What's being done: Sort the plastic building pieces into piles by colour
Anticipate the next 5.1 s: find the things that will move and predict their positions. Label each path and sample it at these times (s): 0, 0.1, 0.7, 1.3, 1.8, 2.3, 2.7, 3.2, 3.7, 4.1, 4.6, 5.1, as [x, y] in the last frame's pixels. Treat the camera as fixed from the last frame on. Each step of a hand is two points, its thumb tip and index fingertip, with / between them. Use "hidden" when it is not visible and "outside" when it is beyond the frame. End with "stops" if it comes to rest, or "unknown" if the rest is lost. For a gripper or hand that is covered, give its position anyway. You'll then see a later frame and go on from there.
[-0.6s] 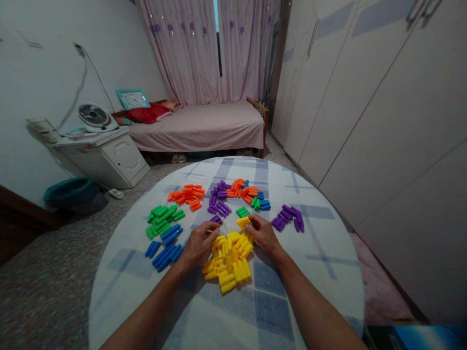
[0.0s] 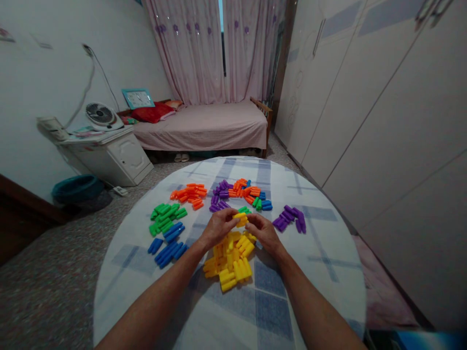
yellow building piece: [240, 219] [232, 216] [235, 236] [235, 236] [235, 236] hidden hidden hidden hidden hidden hidden hidden
green building piece: [245, 210] [245, 210] [245, 210] [245, 210] [245, 210] [245, 210] [248, 213] [207, 200] [156, 208] [149, 213] hidden hidden
left hand: [239, 219]/[240, 216] [231, 217]/[232, 213] [216, 246]/[220, 238] [220, 243]/[224, 235] [220, 239]/[224, 230] [230, 220]/[234, 214] [249, 217]/[247, 211] [211, 205]/[210, 196] [160, 209]/[156, 203] [152, 212]/[149, 208] [157, 207]/[157, 203] [249, 206]/[258, 199]
right hand: [246, 225]/[243, 220] [247, 224]/[244, 220] [247, 225]/[243, 221] [246, 226]/[243, 221] [248, 225]/[243, 221] [255, 219]/[250, 217] stops

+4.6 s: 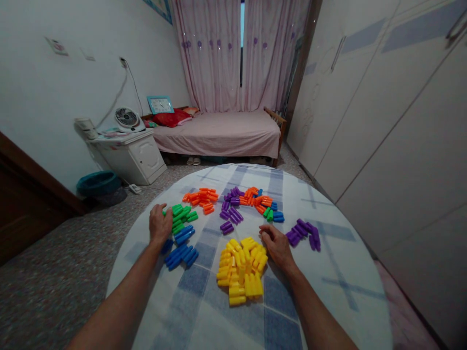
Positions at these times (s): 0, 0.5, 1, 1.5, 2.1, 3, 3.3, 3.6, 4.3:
green building piece: [268, 214] [268, 214] [269, 216] [264, 215] [251, 217] [173, 209] stops
left hand: [171, 208]/[171, 204] [260, 216]/[270, 210] [264, 218]/[271, 215] [261, 219]/[268, 211] [250, 221]/[256, 212] [173, 204]/[175, 205] [187, 197]/[186, 194] [240, 207]/[242, 205] [256, 216]/[253, 216]

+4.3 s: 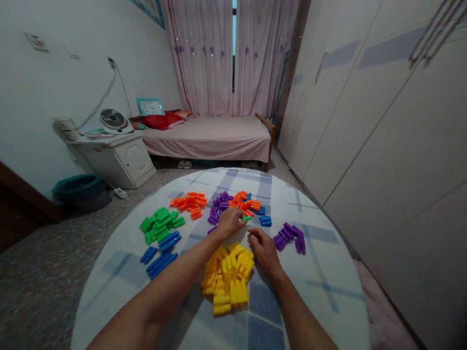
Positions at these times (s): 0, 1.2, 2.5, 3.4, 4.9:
small green building piece: [247, 219] [151, 218] hidden hidden hidden
purple building piece: [215, 233] [215, 233] [219, 234] [230, 238] [291, 233]
left hand: [244, 220]/[241, 220] [161, 214]/[159, 213] [215, 231]/[221, 228] [224, 242]/[228, 234] [232, 246]/[237, 242]
right hand: [252, 236]/[247, 232] [251, 236]/[248, 232] [251, 236]/[248, 233] [249, 238]/[246, 230] [292, 236]/[286, 232]

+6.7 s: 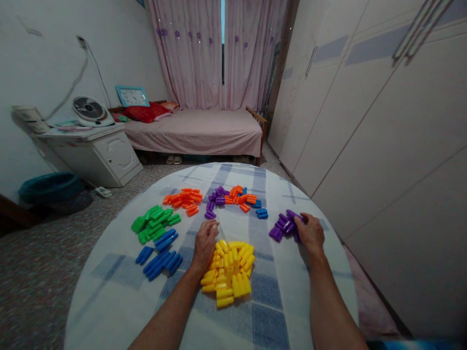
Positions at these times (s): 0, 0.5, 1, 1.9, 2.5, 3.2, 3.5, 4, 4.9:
purple building piece: [210, 215] [210, 215] [210, 215] [250, 208] [293, 216] hidden hidden hidden hidden
small purple building piece: hidden hidden hidden hidden hidden hidden [219, 202] [220, 203] [303, 208]
left hand: [216, 225]/[220, 224] [213, 226]/[216, 221] [210, 225]/[207, 216] [211, 226]/[211, 217] [212, 227]/[213, 219] stops
right hand: [297, 216]/[300, 213] [294, 214]/[293, 209] [221, 220]/[214, 212] [251, 213]/[249, 208] [292, 218]/[290, 214] [240, 215]/[235, 208] [224, 207]/[218, 198] [223, 211]/[218, 205] [299, 210]/[301, 205]

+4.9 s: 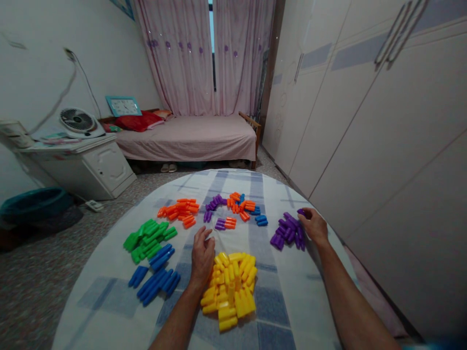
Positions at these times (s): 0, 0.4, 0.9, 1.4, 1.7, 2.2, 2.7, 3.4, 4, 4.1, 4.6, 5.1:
small purple building piece: [302, 212] [297, 220] hidden hidden hidden hidden hidden hidden hidden hidden hidden hidden
purple three-peg building piece: [220, 225] [220, 225] [220, 225] [218, 215] [268, 205] [292, 216] [282, 203] [211, 223] [225, 212] [241, 202] [292, 221] [297, 222]
orange three-peg building piece: [231, 224] [231, 224] [231, 224] [224, 219] [274, 210] [299, 221] [288, 210] [211, 234] [218, 238] [215, 236] [209, 232] [209, 232]
left hand: [212, 238]/[213, 231] [211, 238]/[212, 231] [213, 239]/[213, 231] [212, 239]/[214, 231] [213, 239]/[214, 231] [213, 239]/[214, 231] [213, 238]/[214, 230] [225, 239]/[221, 230] [226, 243]/[222, 236] [223, 241]/[219, 234] [216, 235]/[211, 228] [216, 236]/[210, 229]
right hand: [298, 214]/[299, 209] [298, 214]/[297, 211] [225, 229]/[222, 219] [224, 222]/[223, 211] [268, 208]/[270, 201] [291, 218]/[294, 211] [282, 209]/[283, 201] [217, 228]/[218, 216] [229, 215]/[230, 209] [243, 208]/[244, 201] [290, 221]/[291, 215] [264, 225]/[259, 218]

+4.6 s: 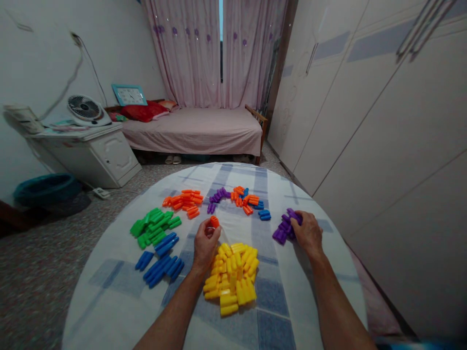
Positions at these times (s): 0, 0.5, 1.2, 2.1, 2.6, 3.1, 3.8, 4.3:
orange three-peg building piece: [214, 223] [213, 223] [202, 207] [194, 199] [191, 203] [191, 203] hidden hidden
orange building piece: [253, 200] [253, 200] [253, 200] [253, 200] [252, 199] [228, 187] [176, 196] hidden
left hand: [220, 226]/[214, 219] [220, 227]/[214, 220] [207, 213]/[200, 204] [199, 203]/[199, 196] [249, 202]/[247, 197] [228, 189]/[228, 185] [174, 194]/[177, 192] [222, 188]/[226, 184]
right hand: [294, 217]/[295, 211] [267, 219]/[263, 212] [253, 230]/[248, 226] stops

